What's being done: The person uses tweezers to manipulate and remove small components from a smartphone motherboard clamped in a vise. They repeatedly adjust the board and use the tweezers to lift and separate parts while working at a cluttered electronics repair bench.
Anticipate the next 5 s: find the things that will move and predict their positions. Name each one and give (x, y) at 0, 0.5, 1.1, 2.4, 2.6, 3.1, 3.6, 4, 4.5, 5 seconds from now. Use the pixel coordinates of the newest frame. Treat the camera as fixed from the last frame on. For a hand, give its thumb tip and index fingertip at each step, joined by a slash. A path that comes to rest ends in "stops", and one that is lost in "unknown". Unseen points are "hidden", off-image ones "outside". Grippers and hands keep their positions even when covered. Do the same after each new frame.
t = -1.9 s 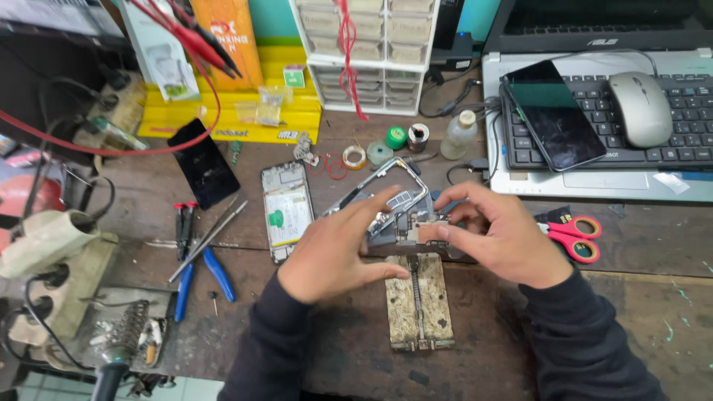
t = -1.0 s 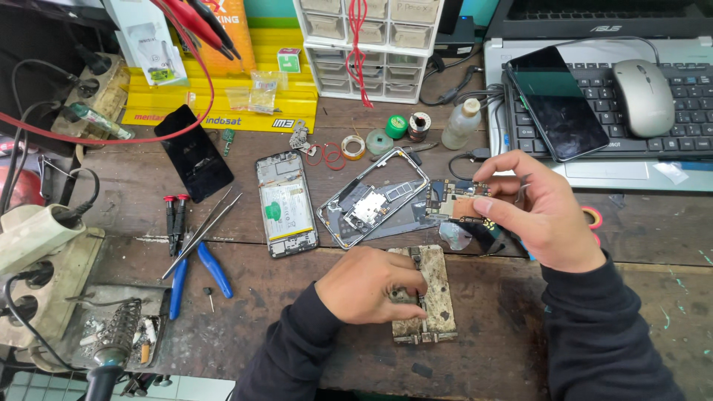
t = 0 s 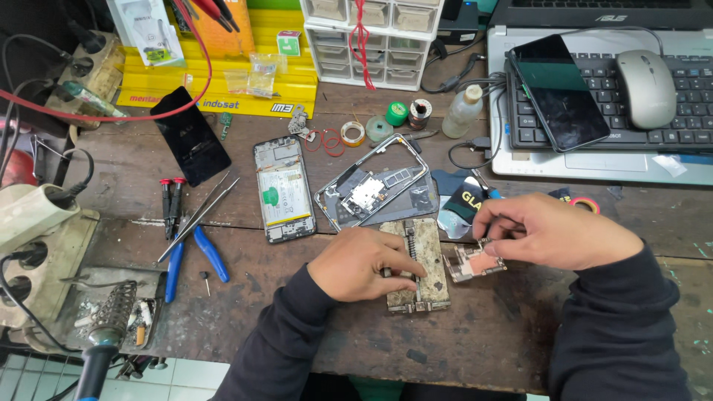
small phone motherboard with copper patch: (475, 263) (441, 341) (479, 284) hidden hidden hidden hidden (474, 247) hidden hidden
curved silver tweezers: hidden hidden hidden (438, 279) (437, 277) (433, 272) (432, 271) (431, 292) (432, 269) (437, 270)
left hand: (418, 288)/(423, 278) (416, 284)/(428, 274) (421, 281)/(421, 276) (418, 309)/(407, 302) stops
right hand: (480, 257)/(478, 246) (444, 313)/(417, 312) (483, 260)/(468, 269) (460, 280)/(441, 269) (458, 278)/(448, 266) (451, 279)/(442, 266) (449, 275)/(442, 267) (450, 284)/(438, 285) (453, 264)/(439, 264) (459, 267)/(445, 265)

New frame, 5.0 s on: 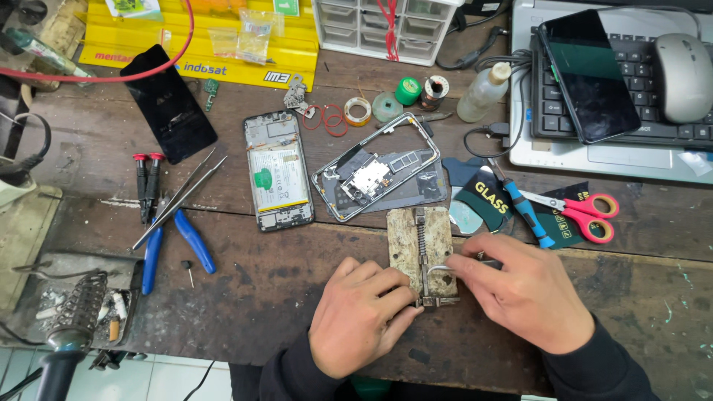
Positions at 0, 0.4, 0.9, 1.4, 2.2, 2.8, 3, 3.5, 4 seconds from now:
curved silver tweezers: (443, 267) (440, 266) (438, 279) (437, 274) (438, 259) (441, 265) (450, 247) (451, 257) (454, 272)
right hand: (467, 265)/(453, 263) (462, 265)/(449, 263) (455, 280)/(448, 276) (454, 275)/(445, 267) (454, 265)/(447, 257) (455, 273)/(451, 267) (462, 253)/(464, 247) (462, 260)/(474, 266) (466, 275)/(457, 266)

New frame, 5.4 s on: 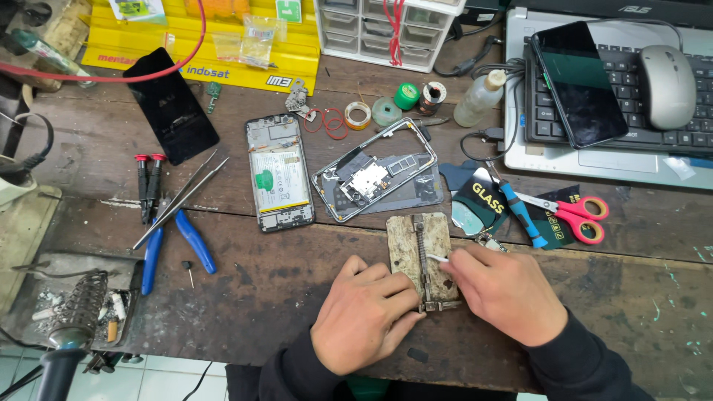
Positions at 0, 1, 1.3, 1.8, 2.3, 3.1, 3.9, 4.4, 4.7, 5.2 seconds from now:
curved silver tweezers: (440, 258) (434, 264) (432, 264) (436, 279) (435, 279) (435, 280) (434, 281) (433, 283) (434, 282) (433, 266)
right hand: (447, 266)/(470, 276) (440, 269)/(466, 280) (436, 270)/(463, 284) (442, 282)/(466, 290) (441, 285)/(457, 287) (441, 284)/(469, 292) (441, 284)/(469, 290) (439, 285)/(461, 289) (440, 286)/(470, 293) (441, 267)/(455, 273)

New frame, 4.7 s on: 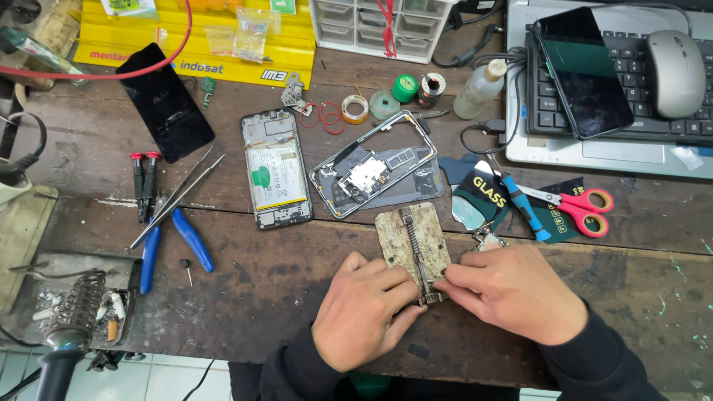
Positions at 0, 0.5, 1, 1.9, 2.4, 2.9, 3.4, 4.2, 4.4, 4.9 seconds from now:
curved silver tweezers: (436, 278) (434, 262) (431, 265) (436, 269) (433, 274) (433, 269) (431, 275) (436, 260) (450, 248) (426, 259)
right hand: (441, 282)/(472, 289) (442, 263)/(456, 269) (447, 275)/(459, 283) (453, 278)/(469, 284) (448, 278)/(465, 285) (447, 274)/(464, 283) (443, 277)/(458, 282) (446, 264)/(465, 274) (447, 257)/(447, 242) (439, 265)/(444, 268)

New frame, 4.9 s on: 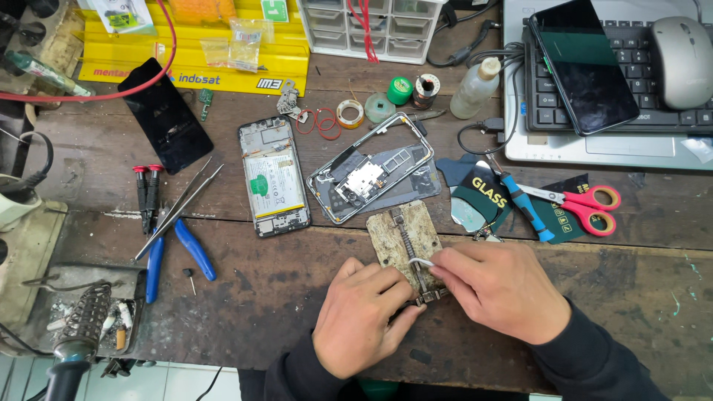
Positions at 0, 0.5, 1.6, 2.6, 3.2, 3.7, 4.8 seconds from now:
curved silver tweezers: (423, 262) (431, 248) (424, 256) (426, 266) (423, 258) (426, 269) (420, 251)
right hand: (437, 267)/(443, 270) (442, 253)/(442, 250) (435, 262)/(445, 267) (444, 272)/(451, 274) (443, 269)/(455, 276) (442, 279)/(459, 283) (433, 260)/(438, 265)

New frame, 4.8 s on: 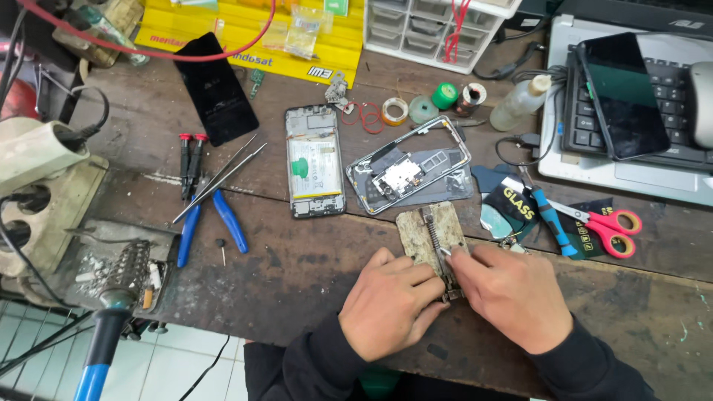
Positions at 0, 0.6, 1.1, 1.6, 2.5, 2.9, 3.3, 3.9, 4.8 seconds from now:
curved silver tweezers: (447, 252) (447, 252) (447, 262) (456, 271) (460, 263) (448, 252) (449, 259) (472, 265) (453, 266)
right hand: (459, 262)/(463, 267) (458, 258)/(464, 266) (468, 273)/(476, 277) (473, 280)/(480, 279) (475, 265)/(459, 254) (483, 262)/(464, 260) (480, 266)/(464, 267) (486, 270)/(497, 275) (476, 272)/(475, 281)

